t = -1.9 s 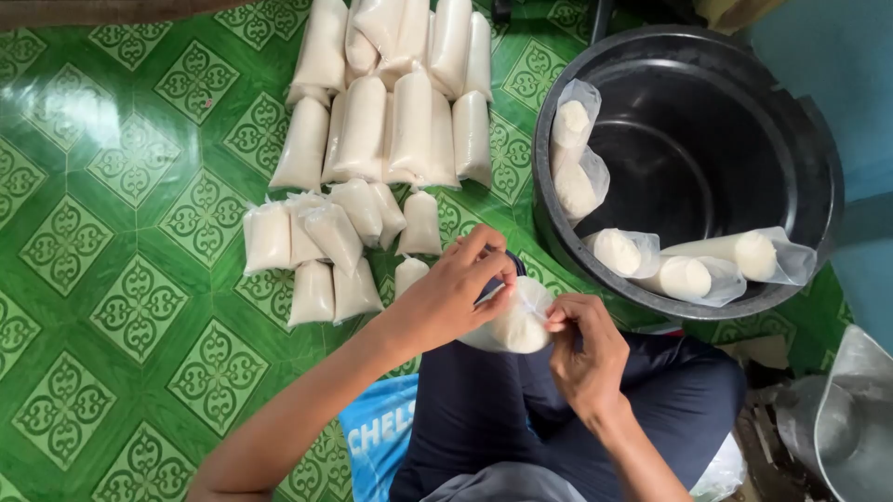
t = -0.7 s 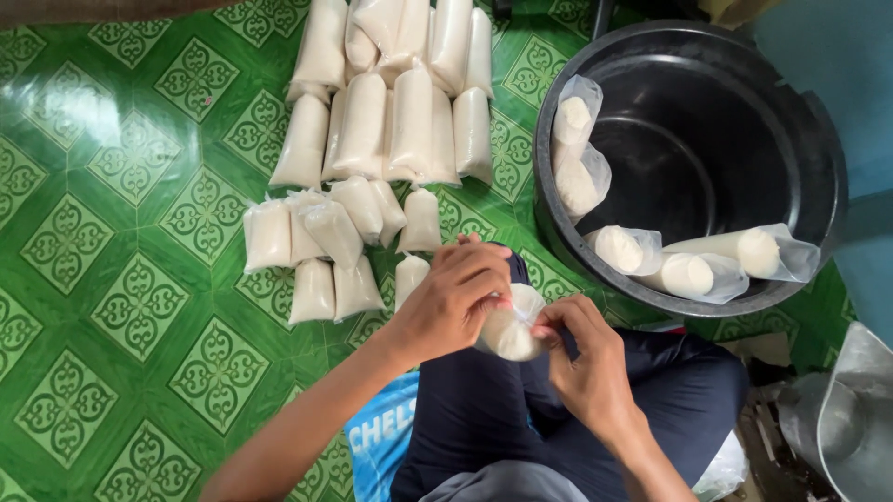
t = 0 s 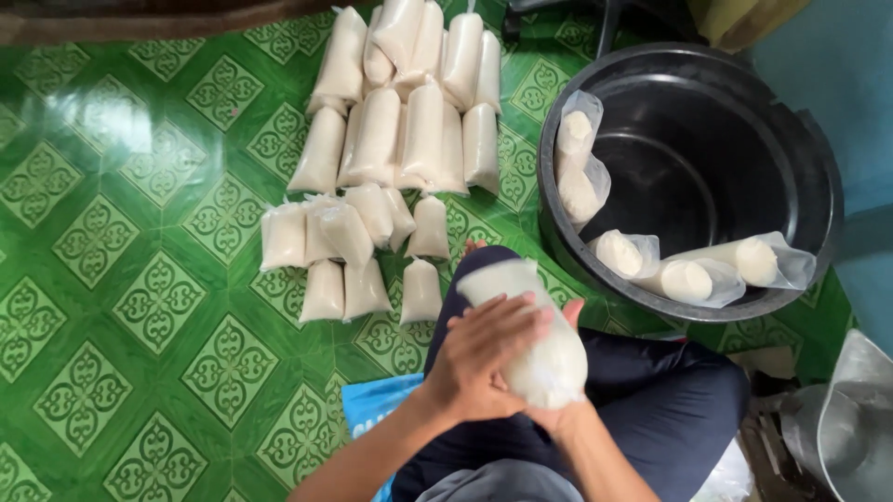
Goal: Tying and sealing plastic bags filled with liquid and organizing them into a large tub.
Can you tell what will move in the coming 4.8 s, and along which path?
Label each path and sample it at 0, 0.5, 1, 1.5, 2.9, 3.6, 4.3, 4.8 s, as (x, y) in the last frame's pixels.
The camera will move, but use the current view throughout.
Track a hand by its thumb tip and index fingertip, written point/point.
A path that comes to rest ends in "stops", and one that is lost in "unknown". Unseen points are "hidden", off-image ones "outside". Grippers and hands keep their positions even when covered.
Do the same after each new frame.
long plastic bag with white filling: (527, 335) (624, 167) (512, 321) (462, 279) (334, 143) stops
long plastic bag with white filling: (742, 261) (742, 261) (742, 261) (742, 261) (742, 261) (742, 261) (742, 261) (721, 259)
left hand: (540, 370)/(542, 325) (562, 425)/(525, 372) (423, 344)/(497, 340) (463, 341)/(455, 299) (458, 229)/(461, 217) (457, 267)/(456, 259) (444, 259)/(438, 255) (462, 250)/(450, 243)
right hand: (577, 304)/(498, 312) (600, 277)/(607, 133) (520, 334)/(496, 262) (484, 290)/(466, 268) (465, 309)/(464, 289) (759, 271)/(762, 250) (745, 293)/(778, 251) (748, 276)/(749, 272)

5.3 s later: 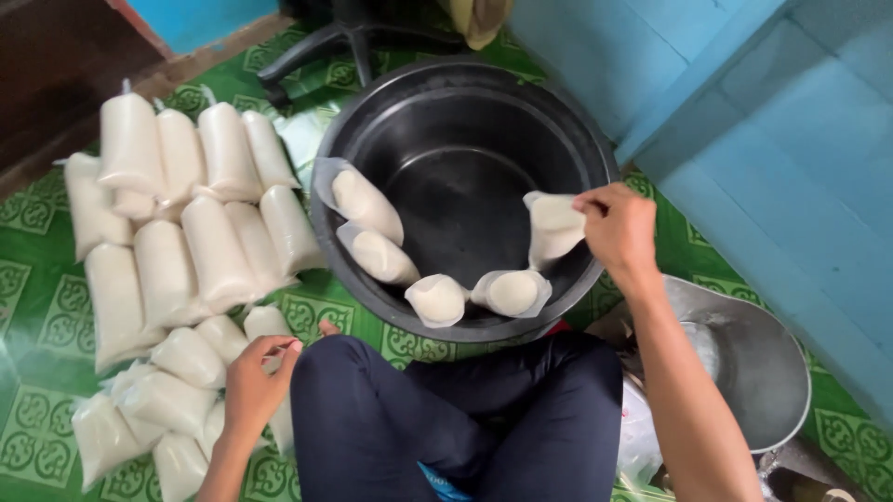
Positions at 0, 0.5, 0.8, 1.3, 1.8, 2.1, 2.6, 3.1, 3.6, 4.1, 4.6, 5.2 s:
long plastic bag with white filling: (555, 227) (444, 279) (315, 409) (301, 393) (297, 398) (300, 391) (323, 365) (348, 368) (339, 389) (331, 400) (288, 434) (301, 424)
left hand: (297, 352)/(293, 345) (449, 374)/(352, 286) (407, 428)/(322, 361) (349, 426)/(302, 397) (354, 445)/(274, 366) (340, 421)/(275, 363) (359, 451)/(291, 352) (351, 416)/(321, 371) (361, 427)/(320, 371) (354, 441)/(305, 372) outside/(266, 375) outside/(271, 388)
right hand: (590, 208)/(579, 200) (527, 208)/(506, 197) (363, 385)/(334, 389) (363, 441)/(357, 338) (324, 440)/(318, 393) (327, 447)/(320, 386) (341, 411)/(353, 390) (334, 451)/(340, 361) (328, 459)/(334, 387) (330, 458)/(338, 361) (366, 468)/(302, 339) (396, 387)/(317, 342)

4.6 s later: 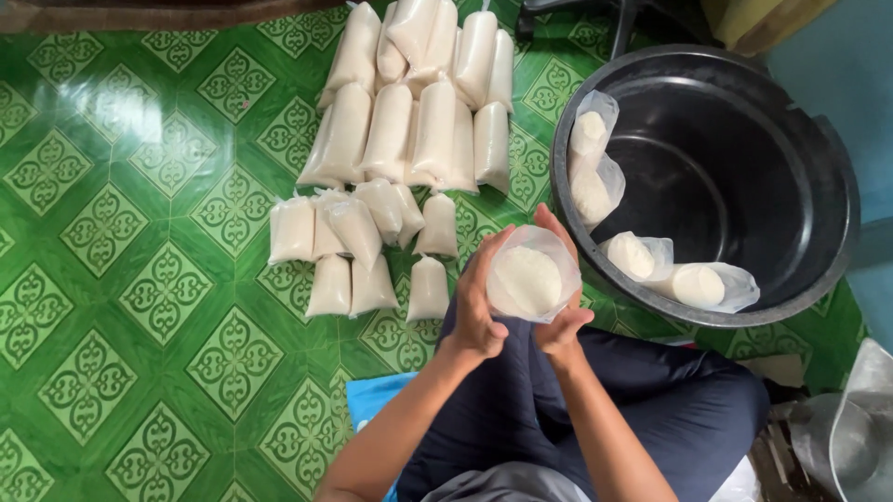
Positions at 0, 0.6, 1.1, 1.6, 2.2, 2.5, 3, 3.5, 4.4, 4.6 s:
long plastic bag with white filling: (530, 278) (532, 279) (530, 267) (520, 277) (520, 281) (512, 290) (528, 268) (529, 326) (537, 399) (543, 411)
left hand: (498, 346)/(511, 230) (489, 298)/(521, 239) (555, 293)/(515, 236) (533, 302)/(517, 240) (515, 276)/(510, 255) (500, 288)/(494, 229) (545, 300)/(531, 251) (552, 340)/(550, 292) (554, 431)/(564, 376) (552, 443)/(565, 384)
right hand: (594, 333)/(548, 218) (615, 295)/(535, 234) (606, 287)/(552, 221) (572, 296)/(574, 282) (560, 324)/(550, 217) (547, 277)/(543, 272) (570, 249)/(560, 241) (599, 267)/(594, 208) (575, 360)/(596, 356) (591, 359)/(618, 362)

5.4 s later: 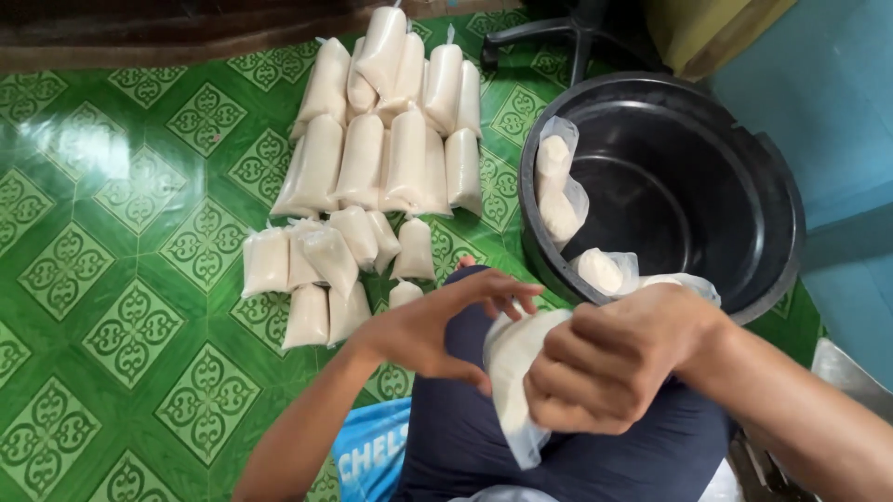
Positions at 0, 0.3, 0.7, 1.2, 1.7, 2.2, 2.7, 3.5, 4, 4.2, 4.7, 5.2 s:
long plastic bag with white filling: (519, 376) (524, 418) (495, 302) (484, 295) (477, 290) (490, 333) (503, 352) (491, 294) (488, 303) (488, 300) (491, 312) (492, 315)
left hand: (485, 393)/(536, 296) (478, 451)/(545, 412) (534, 356)/(510, 291) (514, 337)/(491, 284) (513, 309)/(495, 289) (529, 331)/(482, 323) (541, 356)/(501, 345) (515, 307)/(505, 274) (472, 271)/(482, 271) (459, 255)/(474, 240) (477, 308)/(481, 252) (480, 303)/(458, 292)
right hand: (533, 364)/(555, 369) (557, 407)/(542, 366) (578, 313)/(563, 209) (529, 274)/(531, 281) (460, 292)/(503, 245) (499, 283)/(525, 287) (523, 308)/(565, 299) (525, 288)/(530, 283) (525, 267)/(526, 272) (525, 265)/(525, 271) (521, 273)/(522, 273) (527, 286)/(527, 289)

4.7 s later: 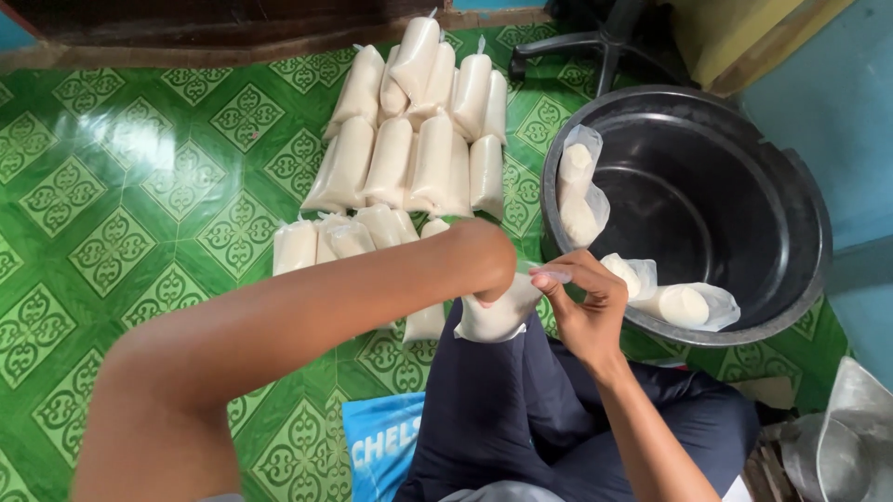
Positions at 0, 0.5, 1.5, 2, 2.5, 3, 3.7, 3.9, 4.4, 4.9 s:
long plastic bag with white filling: (500, 310) (500, 312) (505, 328) (517, 321) (505, 306) (508, 302) (510, 303) (517, 297) (513, 306) (512, 332)
left hand: (487, 305)/(494, 252) (490, 301)/(470, 289) (492, 308)/(485, 300) (518, 322)/(492, 308) (503, 299)/(477, 285) (506, 293)/(476, 287) (504, 295)/(479, 290) (508, 293)/(487, 290) (504, 291)/(478, 298) (494, 313)/(476, 320)
right hand: (531, 271)/(532, 272) (535, 285)/(535, 287) (529, 310)/(537, 317) (543, 304)/(558, 300) (534, 292)/(549, 292) (530, 281)/(544, 284) (523, 287)/(542, 289) (544, 281)/(557, 286) (538, 276)/(556, 296) (537, 309)/(558, 319)

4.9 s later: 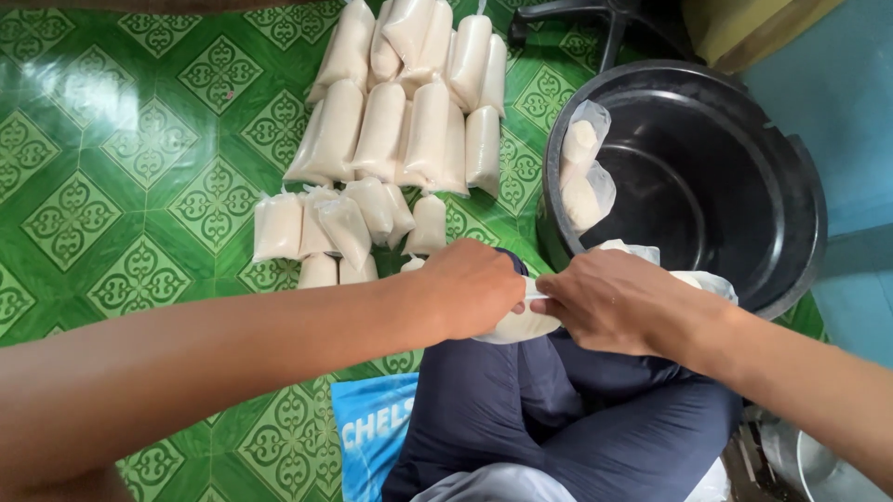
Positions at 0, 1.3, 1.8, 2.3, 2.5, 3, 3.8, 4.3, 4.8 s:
long plastic bag with white filling: (522, 318) (528, 335) (522, 354) (524, 348) (523, 352) (522, 332) (588, 350) (770, 474) (579, 411)
left hand: (503, 298)/(484, 304) (496, 346)/(484, 344) (532, 341)/(481, 369) (521, 330)/(492, 366) (505, 341)/(495, 365) (508, 320)/(493, 336) (612, 321)/(588, 321) outside (549, 398)/(541, 396)
right hand: (549, 295)/(569, 306) (549, 344)/(568, 347) (548, 337)/(596, 366) (554, 328)/(583, 362) (557, 343)/(573, 365) (558, 339)/(551, 358) (578, 358)/(594, 360) (635, 414)/(644, 427) (624, 342)/(637, 375)

